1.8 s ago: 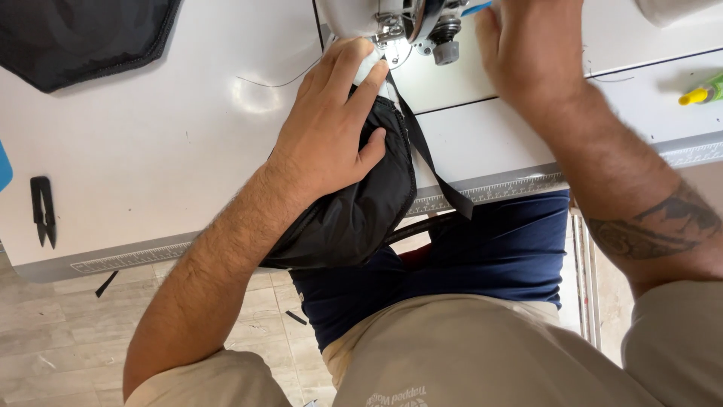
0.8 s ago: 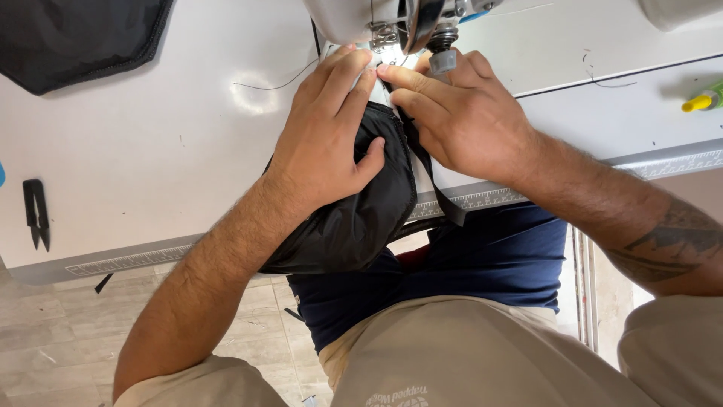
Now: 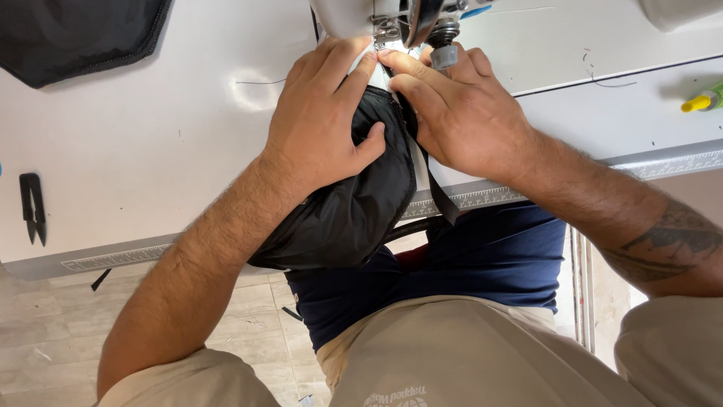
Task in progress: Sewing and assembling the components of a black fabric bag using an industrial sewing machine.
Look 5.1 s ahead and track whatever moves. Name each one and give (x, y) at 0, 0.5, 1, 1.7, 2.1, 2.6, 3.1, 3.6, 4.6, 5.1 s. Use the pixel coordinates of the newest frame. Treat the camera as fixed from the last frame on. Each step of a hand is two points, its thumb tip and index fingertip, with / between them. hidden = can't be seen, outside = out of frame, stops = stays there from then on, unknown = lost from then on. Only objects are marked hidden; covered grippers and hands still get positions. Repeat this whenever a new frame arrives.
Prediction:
black fabric bag panel with white ends: (348, 190) (344, 188) (341, 186) (342, 188) (333, 180) (333, 175) stops
black binding tape strip: (425, 161) (421, 163) (428, 163) (425, 197) (426, 180) (427, 178) (427, 178) (430, 179) (431, 171) (434, 166)
left hand: (378, 123)/(375, 59) (377, 117)/(369, 52) (378, 130)/(361, 64) (391, 201)/(393, 121) (401, 202)/(392, 119) (402, 197)/(388, 120) (405, 189)/(388, 121) (404, 188)/(390, 117) (405, 187)/(382, 126) (405, 185)/(387, 122)
right hand: (438, 97)/(404, 87) (428, 102)/(392, 76) (429, 139)/(415, 130) (444, 213)/(428, 198) (425, 112)/(403, 99) (429, 109)/(398, 99) (429, 107)/(407, 96) (422, 112)/(396, 104) unknown

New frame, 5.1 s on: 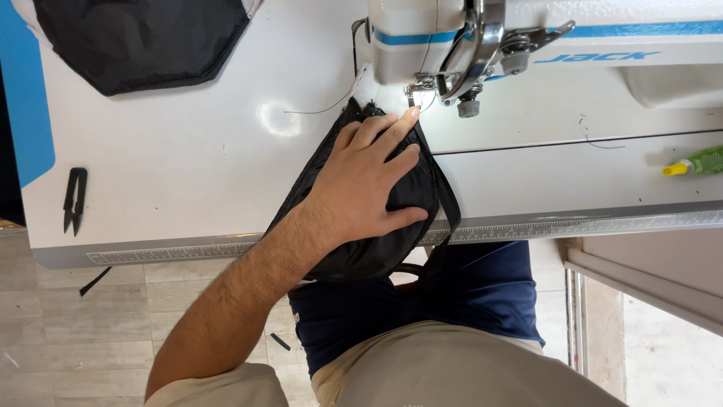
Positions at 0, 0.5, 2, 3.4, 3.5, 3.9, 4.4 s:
black binding tape strip: (448, 201) (447, 206) (438, 213) (439, 209) stops
left hand: (422, 215)/(411, 159) (429, 215)/(419, 141) (413, 218)/(415, 141) (415, 211)/(417, 133) stops
right hand: (638, 137)/(639, 140) (658, 151)/(668, 147) (456, 145)/(460, 120) (454, 154)/(462, 121) (454, 153)/(462, 121) (451, 149)/(463, 121) (444, 152)/(439, 150)

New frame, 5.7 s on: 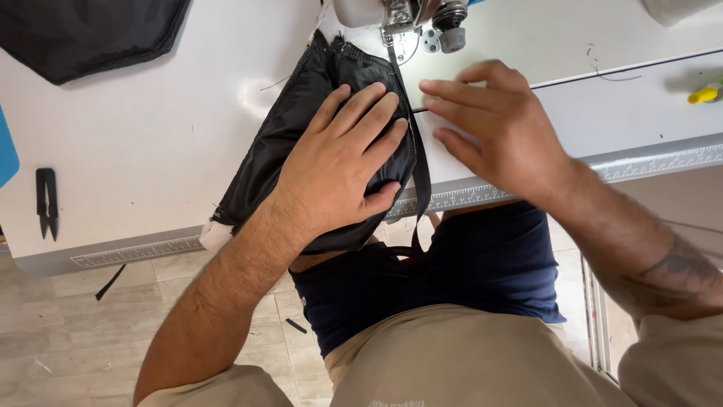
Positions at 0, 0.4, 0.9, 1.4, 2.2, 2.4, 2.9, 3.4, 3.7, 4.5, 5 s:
black fabric bag panel with white ends: (322, 153) (320, 149) (322, 147) (313, 132) (307, 117) (307, 116) (310, 114) (308, 114) (308, 114) (299, 105) (304, 93)
black binding tape strip: (421, 172) (419, 172) (418, 173) (411, 165) (411, 158) (405, 159) (403, 159) (402, 162) (405, 163) (402, 151) (404, 136)
left hand: (399, 180)/(402, 123) (398, 179)/(399, 123) (393, 178)/(398, 121) (382, 162)/(390, 103) (380, 141)/(388, 92) (378, 146)/(388, 101) (380, 147)/(392, 98) (383, 145)/(382, 101) (383, 146)/(384, 101) (379, 127)/(383, 77) (383, 110)/(380, 65)
right hand: (429, 127)/(426, 104) (416, 119)/(404, 106) (418, 116)/(401, 96) (413, 109)/(395, 82) (423, 157)/(410, 151) (425, 164)/(402, 157) (427, 118)/(403, 101) (431, 109)/(395, 98) (433, 116)/(395, 103) (421, 98)/(388, 76) (436, 91)/(412, 76)

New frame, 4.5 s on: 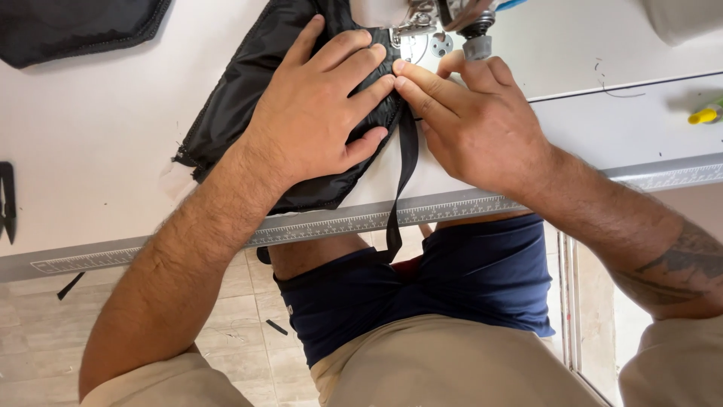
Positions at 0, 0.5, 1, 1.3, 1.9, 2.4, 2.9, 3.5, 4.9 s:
black fabric bag panel with white ends: (299, 104) (305, 91) (304, 93) (307, 90) (291, 81) (279, 65) (281, 62) (274, 53) (326, 114)
black binding tape strip: (408, 158) (411, 143) (405, 151) (409, 149) (399, 139) (399, 127) (390, 132) (384, 131) (414, 195)
left hand: (384, 131)/(390, 79) (388, 113)/(388, 65) (390, 114)/(387, 74) (391, 114)/(388, 73) (386, 98)/(380, 55) (384, 92)/(376, 53) (384, 92)/(385, 56) (383, 76)/(386, 39) (399, 155)/(400, 76)
right hand: (431, 104)/(398, 78) (447, 97)/(423, 80) (432, 108)/(408, 88) (427, 109)/(407, 88) (429, 100)/(402, 74) (435, 102)/(415, 66) (425, 115)/(400, 78) (421, 113)/(396, 81) (445, 183)/(426, 167)

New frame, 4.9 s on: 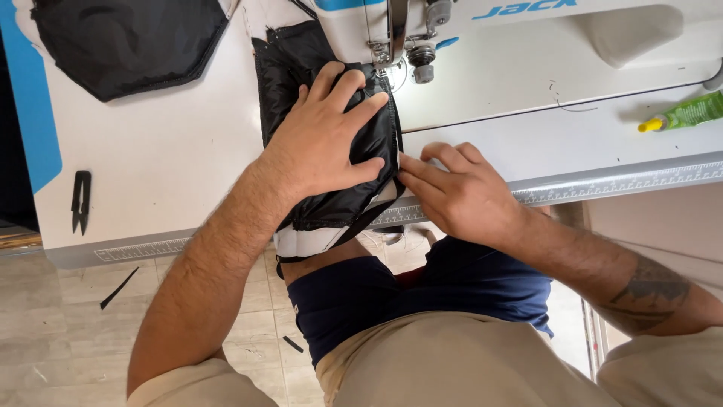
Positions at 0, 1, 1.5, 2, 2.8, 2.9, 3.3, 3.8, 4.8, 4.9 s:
black fabric bag panel with white ends: (322, 130) (322, 127) (321, 122) (320, 126) (318, 133) (320, 132) (321, 130) (320, 122) (319, 115) (318, 115)
black binding tape strip: (393, 194) (397, 189) (388, 194) (386, 192) (377, 193) (390, 188) (391, 197) (395, 193) stops
left hand: (381, 162)/(379, 101) (379, 167)/(377, 114) (367, 165)/(373, 112) (366, 168)/(374, 112) (375, 160)/(375, 103) (375, 159)/(374, 100) (374, 168)/(382, 131) (379, 151)/(384, 135) stops
right hand: (418, 183)/(401, 170) (412, 122)/(384, 109) (405, 123)/(383, 109) (404, 133)/(381, 109) (409, 131)/(383, 103) (395, 128)/(384, 122) (398, 206)/(393, 197) (398, 208)/(396, 196) (411, 141)/(396, 123) (408, 135)/(394, 123)

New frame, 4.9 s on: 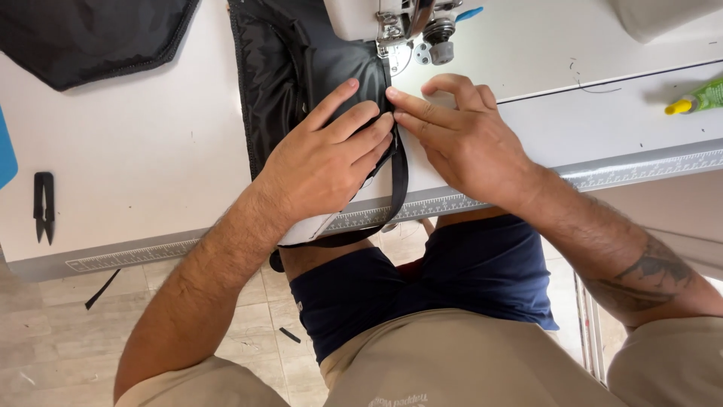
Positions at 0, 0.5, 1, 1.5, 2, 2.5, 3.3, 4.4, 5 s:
black fabric bag panel with white ends: (311, 104) (313, 101) (311, 100) (304, 83) (309, 86) (307, 95) (307, 87) (295, 69) (301, 66)
black binding tape strip: (400, 188) (394, 187) (387, 185) (392, 167) (403, 179) (397, 182) (385, 183) (385, 171) (385, 169)
black fabric bag panel with zipper: (88, 27) (88, 27) (88, 27) (88, 27) (88, 27) (88, 27) (88, 27) (45, 35) (58, 7)
left hand: (378, 150)/(390, 131) (372, 162)/(380, 117) (372, 154)/(373, 114) (371, 131)/(371, 85) (381, 113)/(387, 104) (378, 111)/(384, 102) (375, 116)/(376, 110) (172, 33)/outside (234, 12)/(246, 7)
right hand: (414, 125)/(398, 111) (431, 119)/(394, 109) (418, 112)/(390, 99) (412, 110)/(394, 107) (412, 173)/(405, 164) (414, 117)/(396, 107) (408, 128)/(388, 111) (404, 129)/(386, 102) (406, 125)/(390, 93)

